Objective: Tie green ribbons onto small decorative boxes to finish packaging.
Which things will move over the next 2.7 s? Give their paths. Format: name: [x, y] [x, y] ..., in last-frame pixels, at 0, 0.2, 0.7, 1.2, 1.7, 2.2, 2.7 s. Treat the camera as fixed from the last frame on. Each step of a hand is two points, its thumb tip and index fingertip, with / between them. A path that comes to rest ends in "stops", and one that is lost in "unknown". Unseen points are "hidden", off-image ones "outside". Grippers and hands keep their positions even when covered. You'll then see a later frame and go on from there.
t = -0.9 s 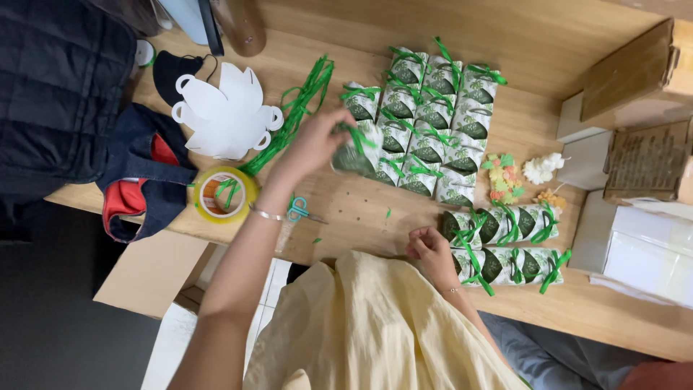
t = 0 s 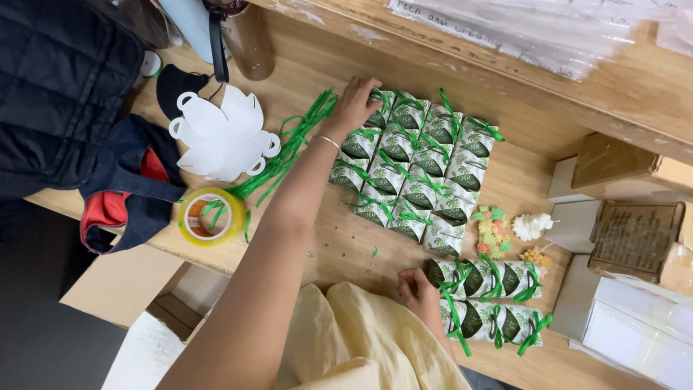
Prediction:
left hand: [380, 102]/[378, 84] [349, 103]/[346, 91] [341, 143]/[341, 131] [322, 187]/[310, 159] [304, 191]/[302, 172] [309, 167]/[311, 160] [395, 278]/[394, 256]

